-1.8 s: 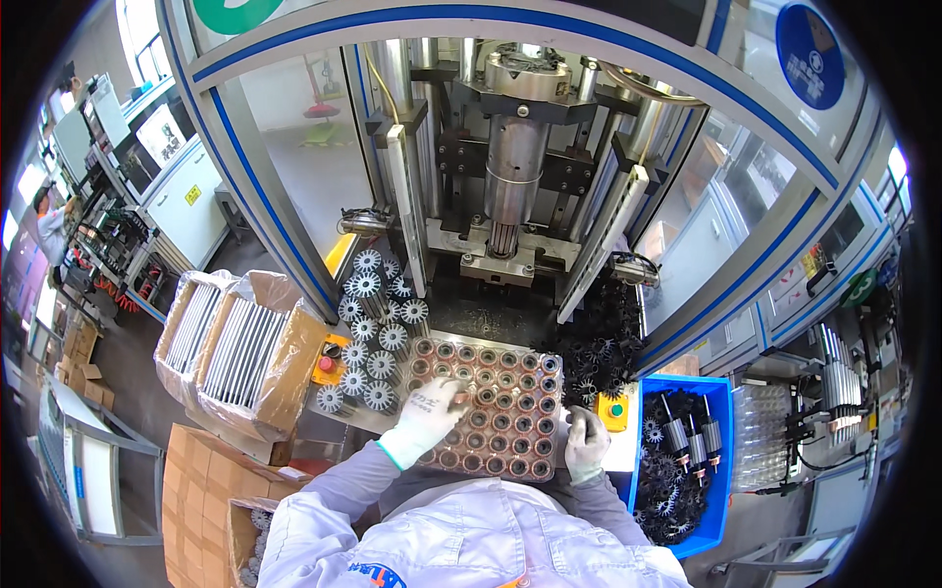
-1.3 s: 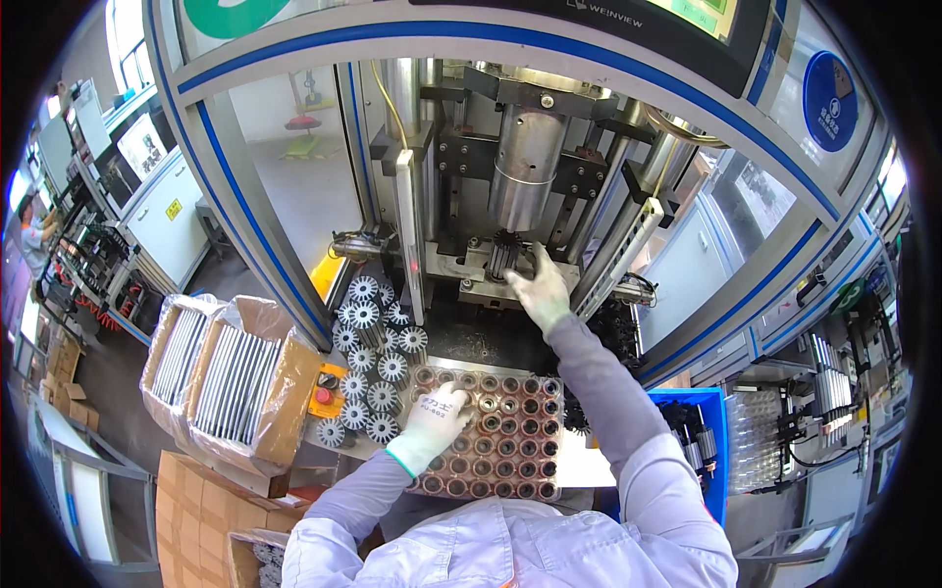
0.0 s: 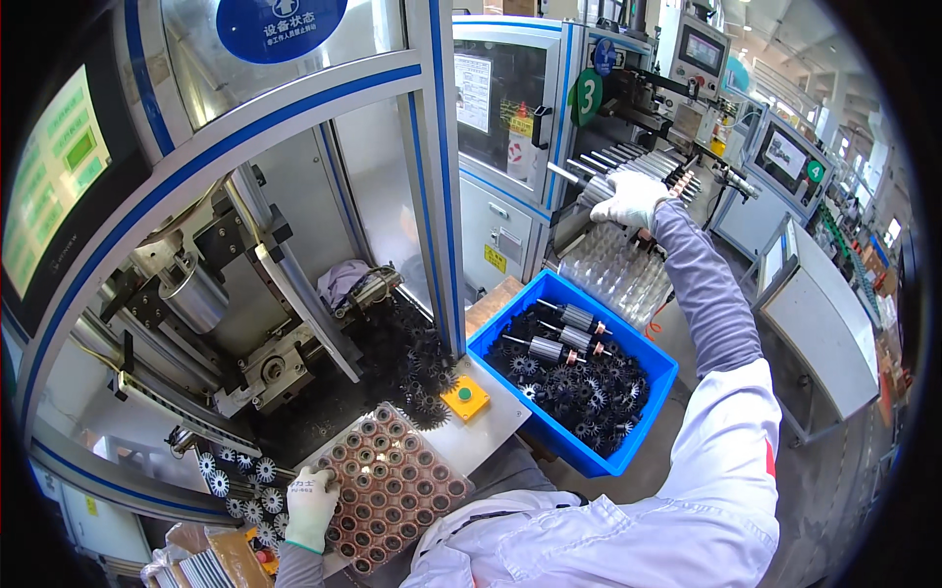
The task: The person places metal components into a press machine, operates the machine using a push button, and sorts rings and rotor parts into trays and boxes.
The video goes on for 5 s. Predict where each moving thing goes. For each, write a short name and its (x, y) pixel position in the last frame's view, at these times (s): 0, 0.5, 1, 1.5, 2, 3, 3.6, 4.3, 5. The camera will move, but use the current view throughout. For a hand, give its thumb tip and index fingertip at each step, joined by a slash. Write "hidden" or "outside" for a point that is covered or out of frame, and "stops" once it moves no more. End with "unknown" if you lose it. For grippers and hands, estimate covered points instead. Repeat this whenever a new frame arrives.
copper commutator ring: (328, 481) (299, 421) (271, 371) (261, 372) hidden hidden hidden hidden hidden
black star-shaped end insulator: hidden hidden hidden hidden (399, 347) (237, 342) (231, 351) hidden hidden
slotted steel rotor core: hidden hidden hidden hidden hidden (234, 498) (205, 410) (239, 346) (230, 360)
left hand: (337, 486)/(330, 477) (311, 419)/(299, 426) (275, 377)/(269, 377) (257, 387)/(262, 375) (247, 487)/(225, 471) (257, 495)/(224, 488) (229, 408)/(200, 390) (259, 373)/(241, 347) (213, 558)/(207, 552)
right hand: (598, 212)/(609, 193) (540, 324)/(533, 306) (507, 388)/(501, 382) (436, 375)/(433, 364) (403, 338)/(406, 334) (242, 318)/(243, 309) (324, 407)/(316, 388) (428, 375)/(421, 360) (382, 360)/(386, 356)

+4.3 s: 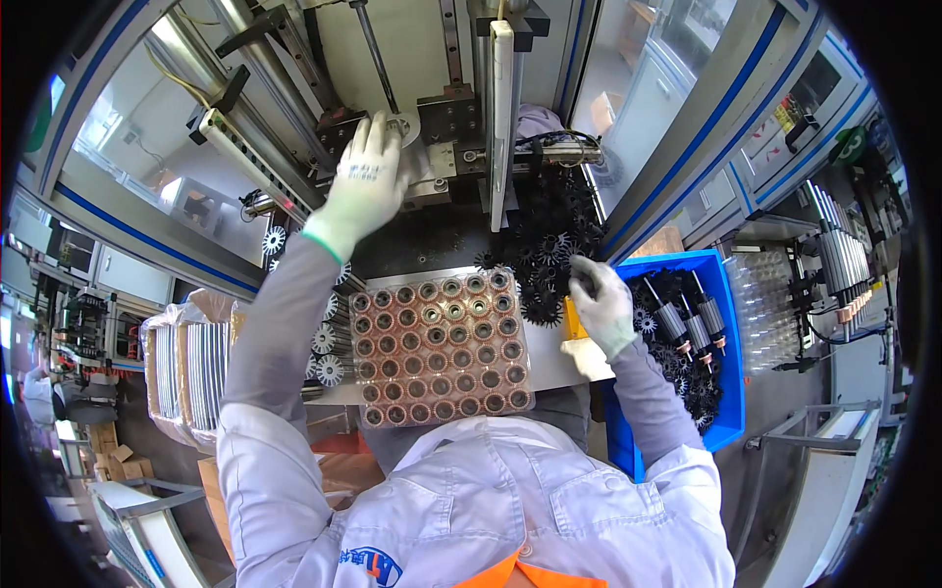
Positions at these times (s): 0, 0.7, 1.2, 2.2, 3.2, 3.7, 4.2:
slotted steel rotor core: (395, 131) (376, 141) (376, 141) (376, 141) hidden hidden hidden
black star-shaped end insulator: hidden (553, 248) (461, 204) (444, 157) (400, 132) stops
steel shaft: hidden hidden hidden hidden hidden (206, 351) (273, 145)
left hand: (399, 170)/(394, 134) (228, 334)/(226, 324) (250, 320)/(248, 309) (225, 338)/(223, 327) (242, 327)/(238, 309) (225, 357)/(221, 347) (362, 173)/(364, 184)
right hand: (575, 278)/(578, 258) (544, 233)/(549, 231) (442, 215)/(439, 196) (428, 174)/(427, 148) (516, 319)/(509, 311) (535, 323)/(528, 312) (542, 314)/(532, 305)

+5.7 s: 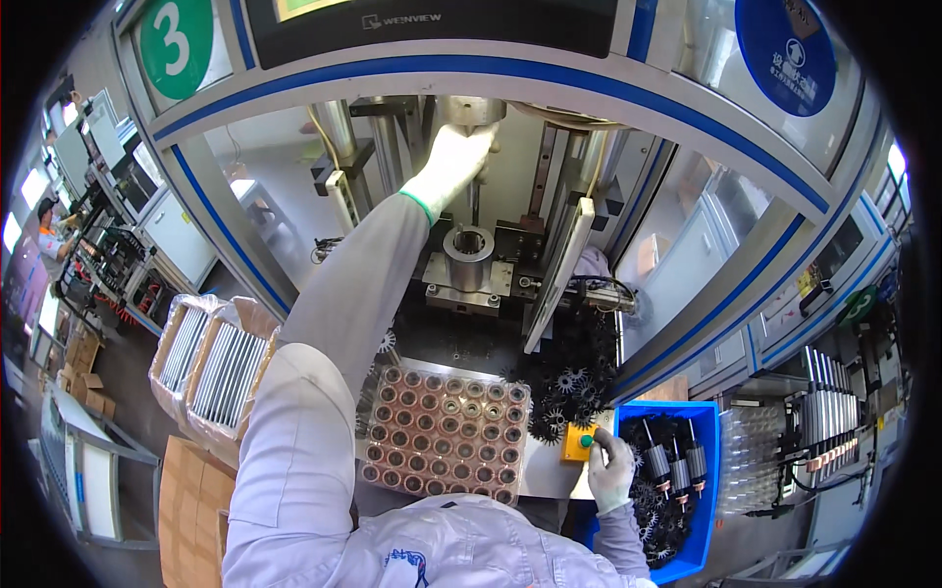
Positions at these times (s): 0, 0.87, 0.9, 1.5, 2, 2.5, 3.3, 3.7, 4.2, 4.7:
steel shaft: (475, 169) (385, 250) (385, 250) (385, 250) (385, 250) (385, 250) hidden hidden hidden hidden
left hand: (491, 124)/(487, 150) (388, 425)/(392, 423) (378, 427)/(382, 424) (366, 417)/(361, 416) (387, 428)/(378, 420) (399, 434)/(390, 423) (396, 442)/(389, 427) (395, 445)/(386, 429) (402, 465)/(398, 446) (393, 469)/(390, 450)
right hand: (594, 447)/(596, 437) (560, 444)/(563, 435) (554, 443)/(555, 435) (534, 435)/(536, 427) (532, 429)/(537, 417) (533, 428)/(536, 417) (535, 430)/(539, 419) (532, 432)/(535, 422) (522, 435)/(523, 425) (516, 449)/(518, 439)

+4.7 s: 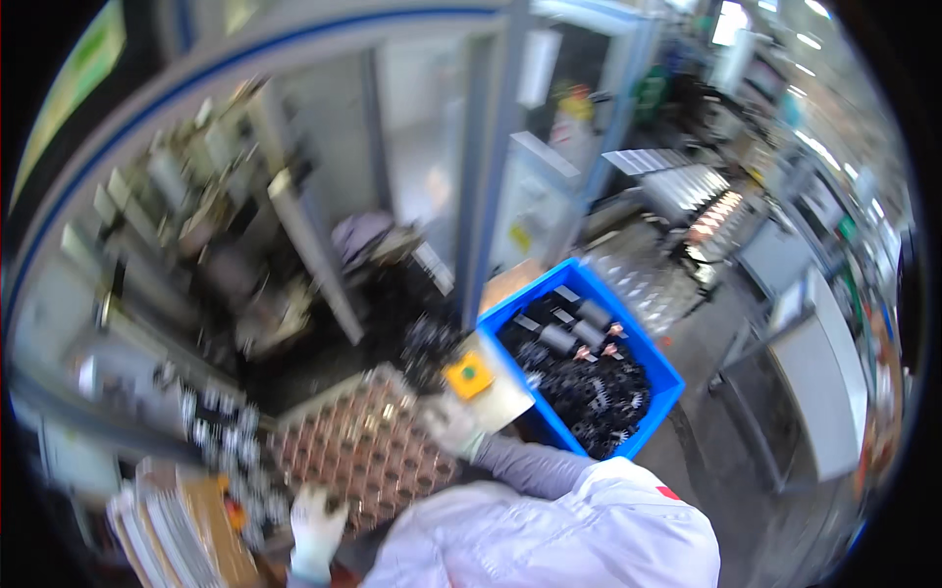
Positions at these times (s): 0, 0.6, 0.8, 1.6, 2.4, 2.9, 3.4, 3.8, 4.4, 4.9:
assembled rotor with shaft and copper commutator: hidden hidden hidden hidden hidden hidden hidden hidden (684, 209) (609, 319)
assembled rotor with shaft and copper commutator: hidden (268, 303) (268, 303) (271, 287) (465, 330) (608, 303) (559, 340) (551, 346) stops
copper commutator ring: hidden hidden hidden (321, 423) (300, 434) (318, 437) (320, 412) (285, 344) (276, 303) (266, 300)
left hand: (347, 506)/(331, 492) (352, 499)/(345, 490) (360, 455)/(346, 438) (321, 422)/(325, 422) (285, 440)/(297, 431) (301, 436)/(320, 431) (316, 416)/(323, 416) (293, 342)/(287, 352) (282, 310)/(266, 301) (277, 306)/(264, 302)
right hand: (427, 414)/(424, 404) (440, 397)/(434, 392) (439, 399)/(433, 393) (277, 303)/(291, 259) (465, 361)/(470, 324) (600, 323)/(613, 305) (552, 361)/(570, 339) (566, 329)/(568, 320) (673, 225)/(692, 183) (611, 338)/(624, 301)

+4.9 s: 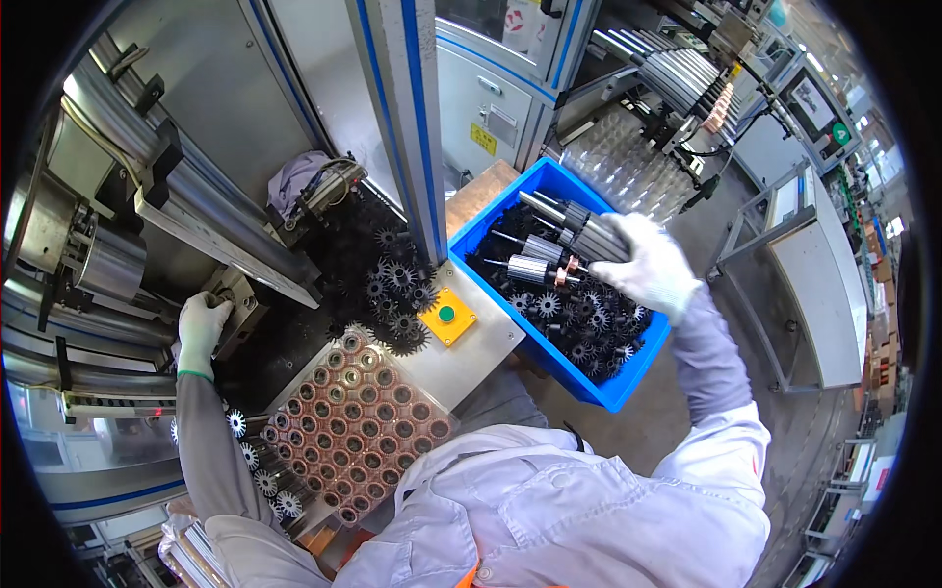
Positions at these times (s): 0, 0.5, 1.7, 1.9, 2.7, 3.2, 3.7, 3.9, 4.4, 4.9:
assembled rotor with shaft and copper commutator: (596, 240) (576, 228) (583, 224) stops
black star-shaped end insulator: hidden hidden hidden (378, 269) (185, 297) (194, 283) (195, 277) (192, 285) hidden hidden
slotted steel rotor core: hidden hidden hidden hidden (192, 421) (179, 406) (134, 306) (131, 311) (163, 270) (189, 288)
left hand: (228, 303)/(216, 303) (236, 305)/(228, 308) (279, 491)/(253, 479) (289, 505)/(254, 506) (202, 422)/(171, 419) (191, 412)/(143, 393) (148, 317)/(104, 299) (148, 313)/(107, 296) (161, 285)/(138, 249) (195, 313)/(180, 290)
right hand: (601, 263)/(611, 217) (576, 245)/(585, 215) (376, 300)/(370, 290) (373, 276)/(372, 267) (199, 294)/(196, 275) (188, 255)/(194, 230) (183, 263)/(201, 237) (189, 280)/(201, 251) (391, 352)/(379, 338) (404, 306)/(382, 291)

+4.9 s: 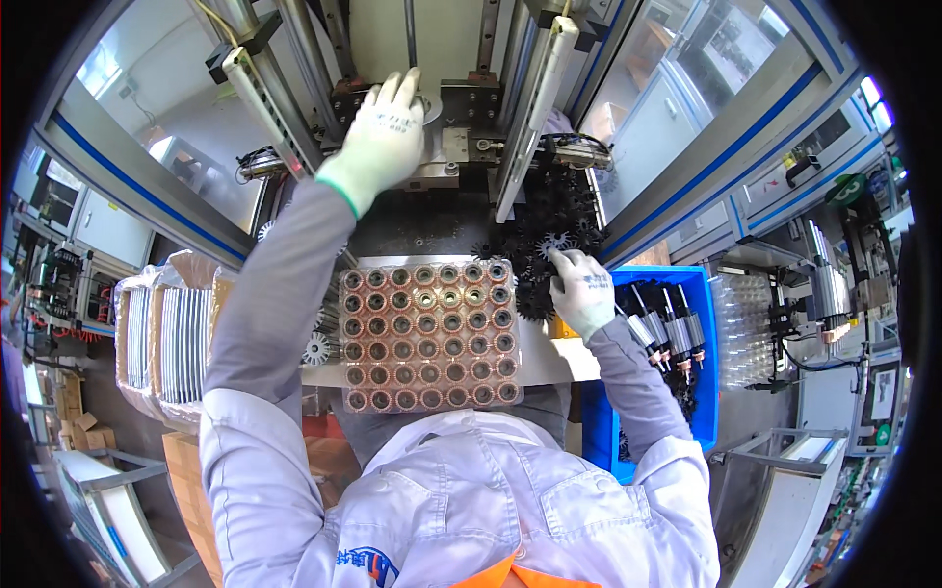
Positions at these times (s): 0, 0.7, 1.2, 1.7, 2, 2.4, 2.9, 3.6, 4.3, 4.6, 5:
black star-shaped end insulator: (558, 248) (521, 249) (450, 109) (426, 100) (418, 107) (418, 107) (418, 107) (418, 107) hidden hidden hidden
steel shaft: hidden hidden (168, 279) (224, 311) (382, 70) (410, 14) (413, 28) (410, 30) hidden hidden hidden
left hand: (408, 127)/(413, 100) (192, 309)/(190, 294) (182, 300)/(166, 271) (220, 337)/(218, 319) (391, 105)/(396, 129) (426, 16)/(429, 40) outside (366, 349)/(368, 335) (260, 495)/(247, 495) (270, 496)/(267, 491) (255, 505)/(249, 504)
right hand: (562, 278)/(557, 254) (522, 257)/(518, 237) (451, 115)/(452, 102) (438, 103)/(443, 81) (510, 260)/(510, 234) (594, 337)/(592, 323) (583, 315)/(586, 298) (578, 317)/(579, 302) (475, 301)/(464, 288) (475, 314)/(465, 299) (495, 310)/(485, 295)

